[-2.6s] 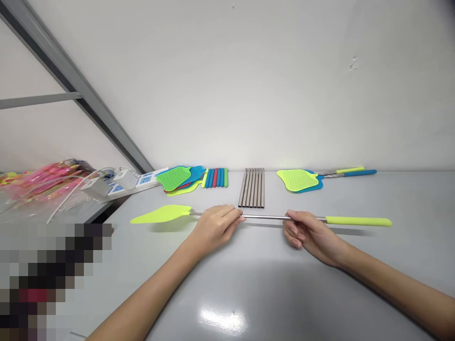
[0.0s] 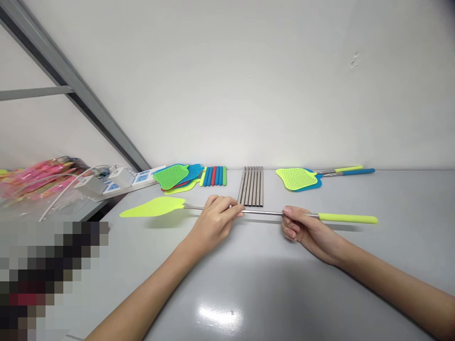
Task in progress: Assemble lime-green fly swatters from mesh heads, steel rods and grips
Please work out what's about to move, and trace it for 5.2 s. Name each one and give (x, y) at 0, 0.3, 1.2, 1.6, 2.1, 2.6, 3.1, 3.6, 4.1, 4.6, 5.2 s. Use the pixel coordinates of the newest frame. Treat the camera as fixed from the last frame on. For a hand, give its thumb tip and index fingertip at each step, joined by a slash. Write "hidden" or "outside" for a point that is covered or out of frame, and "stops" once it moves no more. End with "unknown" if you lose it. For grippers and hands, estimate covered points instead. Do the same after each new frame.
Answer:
lime-green fly swatter with steel rod: (250, 211) (249, 210) (250, 207) (251, 208) (248, 211) (247, 213) (243, 225) (243, 220) (245, 218) (247, 217) (247, 215)
left hand: (237, 214)/(245, 211) (234, 212)/(247, 206) (232, 201)/(241, 205) (238, 204)/(241, 210) (241, 208)/(241, 214) (243, 210)/(241, 215) (254, 218)/(248, 235) (250, 215)/(236, 238) (248, 213)/(233, 235) (246, 210)/(234, 230) (243, 207)/(233, 226)
right hand: (285, 208)/(296, 224) (285, 209)/(294, 223) (288, 210)/(293, 222) (287, 211)/(292, 223) (287, 212)/(292, 224) (286, 213)/(291, 224) (281, 219)/(285, 233) (284, 215)/(295, 230) (284, 214)/(298, 229) (285, 217)/(294, 232) (285, 214)/(291, 230)

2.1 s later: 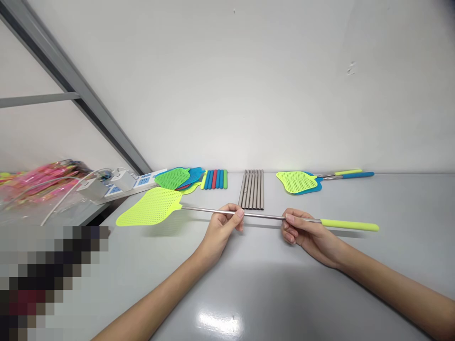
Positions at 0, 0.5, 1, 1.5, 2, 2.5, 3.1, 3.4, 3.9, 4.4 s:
lime-green fly swatter with steel rod: (250, 215) (248, 217) (245, 229) (245, 224) (247, 222) (249, 221) stops
left hand: (243, 213)/(243, 218) (245, 214)/(243, 219) (255, 222)/(250, 240) (251, 219)/(237, 242) (249, 217)/(234, 239) (247, 214)/(235, 234) (245, 211)/(234, 231) stops
right hand: (288, 217)/(293, 228) (287, 217)/(292, 229) (283, 224)/(286, 237) (285, 219)/(297, 235) (285, 218)/(299, 234) (286, 221)/(295, 236) (286, 218)/(293, 234) (288, 216)/(293, 233) (296, 208)/(293, 226) (294, 211)/(292, 224)

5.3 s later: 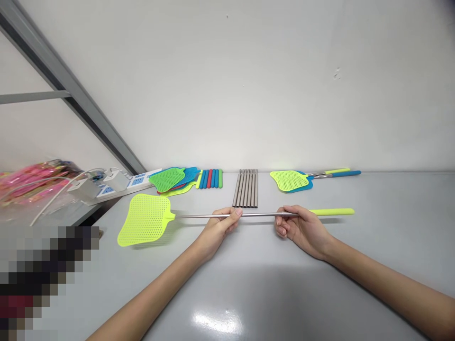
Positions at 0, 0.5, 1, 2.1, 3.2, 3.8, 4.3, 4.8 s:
left hand: (240, 211)/(232, 226) (240, 212)/(231, 227) (241, 210)/(233, 227) (240, 211)/(231, 228) (274, 204)/(276, 230) (269, 204)/(267, 220) (265, 203)/(260, 218) (262, 201)/(255, 217)
right hand: (286, 208)/(283, 220) (285, 207)/(283, 219) (285, 209)/(284, 222) (285, 209)/(283, 225) (278, 210)/(291, 226) (280, 208)/(296, 221) stops

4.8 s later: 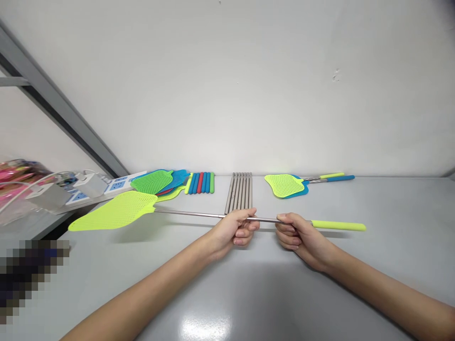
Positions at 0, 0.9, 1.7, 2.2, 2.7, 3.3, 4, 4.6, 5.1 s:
lime-green fly swatter with steel rod: (234, 218) (233, 218) (233, 225) (231, 227) (233, 224) (244, 219) (241, 221) (241, 224) (235, 224)
left hand: (257, 210)/(250, 228) (254, 210)/(246, 226) (271, 228)/(265, 237) (270, 231)/(274, 229) (267, 227)/(274, 223) (236, 204)/(254, 215) (239, 205)/(261, 220) (260, 221)/(265, 225) (262, 221)/(269, 227)
right hand: (278, 217)/(295, 231) (277, 216)/(293, 230) (275, 221)/(292, 239) (272, 223)/(281, 243) (273, 221)/(279, 236) (282, 215)/(285, 228) (276, 215)/(272, 231) (277, 215)/(272, 240) (279, 214)/(278, 242)

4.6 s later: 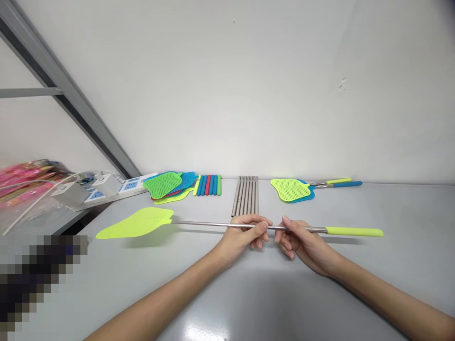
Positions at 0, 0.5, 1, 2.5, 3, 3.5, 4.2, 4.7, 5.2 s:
lime-green fly swatter with steel rod: (248, 226) (243, 226) (238, 224) (228, 224) (231, 222) (221, 226) (228, 228) stops
left hand: (267, 224)/(272, 228) (269, 224)/(276, 230) (265, 222)/(271, 224) (261, 222)/(248, 236) (258, 219)/(244, 233) (248, 217)/(235, 239) (239, 210)/(245, 243) (216, 206)/(223, 230) (213, 209)/(220, 232)
right hand: (284, 218)/(279, 243) (286, 218)/(285, 245) (286, 217)/(287, 243) (279, 224)/(294, 242) (280, 224)/(295, 241) (278, 229)/(292, 246) (279, 225)/(288, 250) (281, 223)/(286, 250) (280, 222)/(291, 250)

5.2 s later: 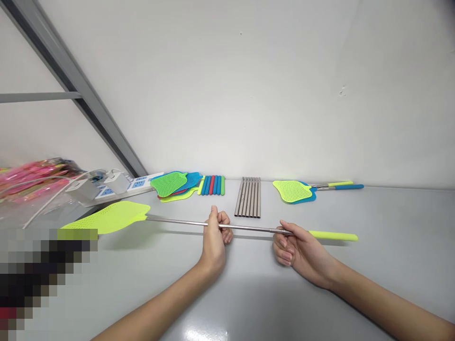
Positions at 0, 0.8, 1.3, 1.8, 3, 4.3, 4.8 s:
lime-green fly swatter with steel rod: (229, 226) (227, 228) (228, 226) (230, 226) (240, 221) (229, 229) (233, 229)
left hand: (217, 206)/(223, 228) (222, 210)/(222, 229) (221, 208)/(224, 228) (214, 206)/(223, 229) (234, 206)/(243, 224) (264, 238)/(274, 230) (265, 235)/(271, 239)
right hand: (281, 221)/(291, 247) (282, 221)/(291, 247) (283, 220)/(291, 245) (284, 221)/(292, 245) (290, 220)/(300, 245) (285, 222)/(292, 249) (278, 228)/(282, 255)

